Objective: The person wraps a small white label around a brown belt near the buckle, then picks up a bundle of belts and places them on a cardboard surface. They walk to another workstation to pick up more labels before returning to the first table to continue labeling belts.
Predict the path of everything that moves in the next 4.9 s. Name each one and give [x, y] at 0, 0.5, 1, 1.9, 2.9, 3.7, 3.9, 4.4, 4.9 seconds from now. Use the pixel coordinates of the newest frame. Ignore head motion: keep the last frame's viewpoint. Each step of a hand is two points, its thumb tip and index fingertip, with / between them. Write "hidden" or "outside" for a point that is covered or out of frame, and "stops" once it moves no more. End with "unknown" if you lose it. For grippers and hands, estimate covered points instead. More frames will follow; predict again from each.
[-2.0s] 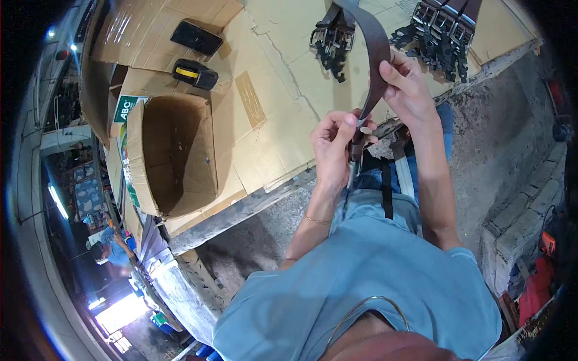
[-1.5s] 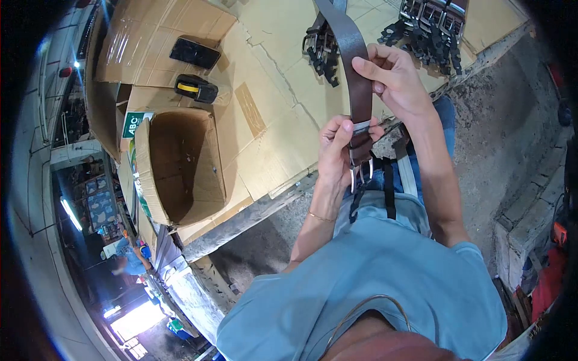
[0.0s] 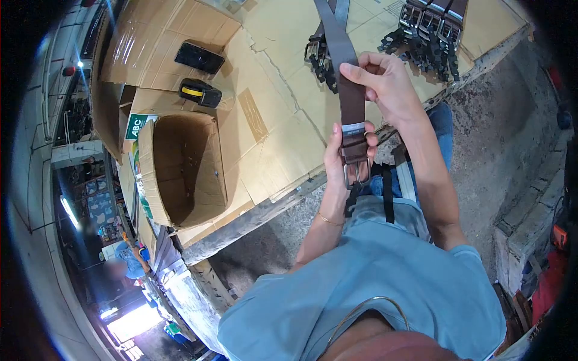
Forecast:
brown leather belt: [347, 65] [324, 70] [306, 93] [331, 102] [338, 98] [335, 97] [335, 98] [346, 95] [355, 84]
small white label: [353, 128] [342, 130] [343, 152] [352, 153] [361, 149] [361, 152] [365, 153] [372, 154] [370, 149]
left hand: [328, 124]/[367, 128] [350, 151]/[358, 140] [343, 159]/[360, 170] [336, 152]/[372, 166] [342, 152]/[371, 153] [340, 153]/[376, 150] [342, 156]/[376, 153] [348, 154]/[386, 154] [374, 160]/[381, 156]
right hand: [343, 67]/[355, 77] [364, 105]/[346, 93] [351, 159]/[350, 144] [357, 145]/[358, 133] [364, 175]/[366, 160] [364, 180]/[366, 164] [367, 179]/[368, 165] [373, 161]/[376, 149] [376, 147]/[382, 156]

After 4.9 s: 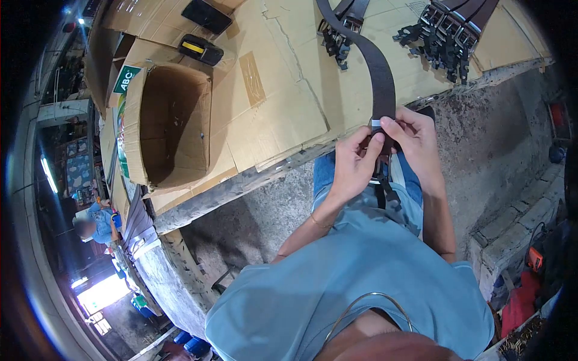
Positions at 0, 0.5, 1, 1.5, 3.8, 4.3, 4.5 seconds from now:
small white label: [377, 124] [380, 121] [382, 126] [385, 126] hidden [449, 8] [460, 4]
left hand: [380, 135]/[387, 134] [378, 130]/[386, 138] [379, 135]/[391, 139] [362, 124]/[395, 136] unknown
right hand: [384, 123]/[389, 133] [386, 124]/[385, 134] [406, 101]/[385, 104] [395, 111]/[390, 123] unknown

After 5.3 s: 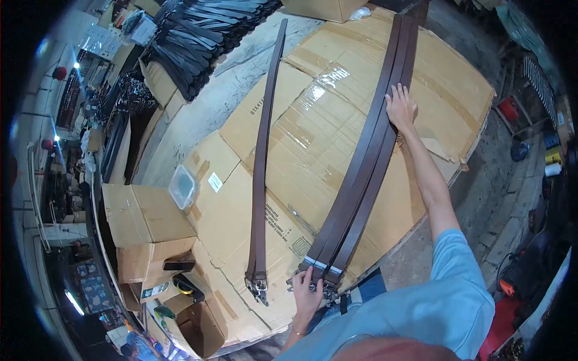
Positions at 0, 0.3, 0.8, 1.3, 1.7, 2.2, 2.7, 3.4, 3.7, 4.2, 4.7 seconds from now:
bundle of brown belts: [373, 152] [373, 152] [373, 152] [373, 152] [364, 166] [374, 139] [361, 130] stops
left hand: [320, 281]/[311, 268] [322, 282]/[311, 270] [322, 284]/[312, 275] [299, 272]/[290, 263] [307, 268]/[307, 264] [310, 278]/[310, 270] [283, 277]/[272, 270] [499, 211]/[496, 204] [448, 103]/[439, 93] [491, 140]/[488, 141] [445, 165]/[444, 186]
right hand: [389, 96]/[395, 86] [388, 96]/[394, 85] [358, 205]/[344, 199] [348, 259]/[349, 252] [328, 281]/[332, 283] [325, 276]/[322, 274] [370, 280]/[366, 279] [541, 169]/[535, 161] [543, 149]/[539, 146] [513, 124]/[511, 125] [443, 67]/[430, 59]

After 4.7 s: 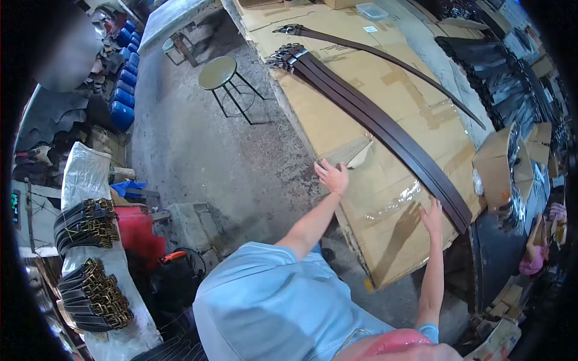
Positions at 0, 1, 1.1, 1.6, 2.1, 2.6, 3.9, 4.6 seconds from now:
left hand: [341, 166]/[324, 159] [342, 162]/[324, 158] [342, 161]/[325, 158] [348, 159]/[334, 151] [484, 275]/[484, 268] unknown
right hand: [422, 209]/[430, 199] [423, 179]/[428, 163] [423, 177]/[429, 162] [408, 255]/[417, 251] outside unknown

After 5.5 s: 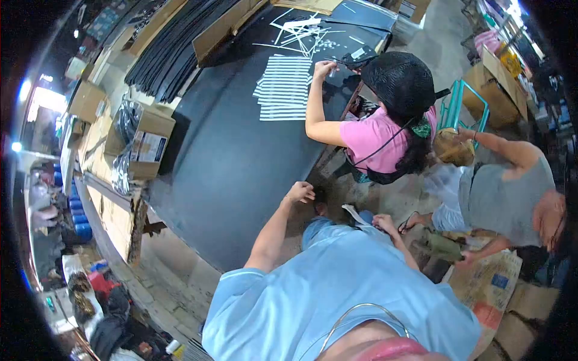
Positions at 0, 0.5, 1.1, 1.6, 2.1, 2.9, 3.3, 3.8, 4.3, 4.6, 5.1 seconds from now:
small stack of label strips: [358, 53] [358, 53] [358, 53] [358, 53] [358, 53] [358, 53] [358, 53] [347, 42] [354, 39] [410, 63] [449, 166]
left hand: [311, 188]/[312, 191] [311, 192]/[313, 192] [310, 206]/[309, 207] [323, 201]/[325, 202] [356, 226]/[356, 228] [434, 224]/[429, 227] [440, 208]/[436, 213] [441, 202]/[438, 209] [442, 199]/[440, 205] [450, 192]/[449, 197] [477, 169]/[472, 168]
right hand: [374, 220]/[373, 218] [366, 215]/[368, 216] [370, 217]/[369, 218] [395, 218]/[392, 218] [448, 185]/[447, 185] [398, 47]/[397, 48] [367, 39]/[368, 39] [363, 38]/[363, 38] [369, 38]/[368, 37] [421, 63]/[419, 64] [476, 172]/[471, 173]

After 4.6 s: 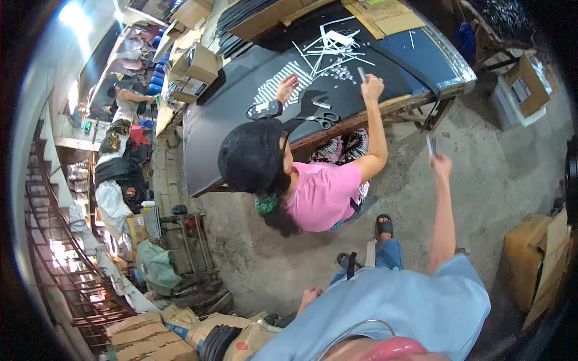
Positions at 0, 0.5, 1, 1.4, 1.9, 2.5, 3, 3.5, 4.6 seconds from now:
small stack of label strips: [431, 146] [305, 249] [235, 263] [199, 252] [170, 226] [153, 193] [145, 164] [149, 125] [161, 76]
left hand: [319, 286]/[319, 288] [272, 286]/[271, 280] [201, 290]/[201, 288] [171, 262]/[171, 261] [146, 231]/[146, 230] [135, 195]/[135, 195] [131, 162]/[132, 162] [130, 126]/[132, 124] [146, 75]/[147, 74]
right hand: [430, 156]/[430, 155] [279, 289]/[278, 284] [207, 298]/[199, 286] [174, 270]/[166, 263] [147, 238]/[141, 230] [135, 200]/[133, 194] [129, 163]/[129, 158] [132, 124]/[133, 124] [148, 73]/[149, 73]

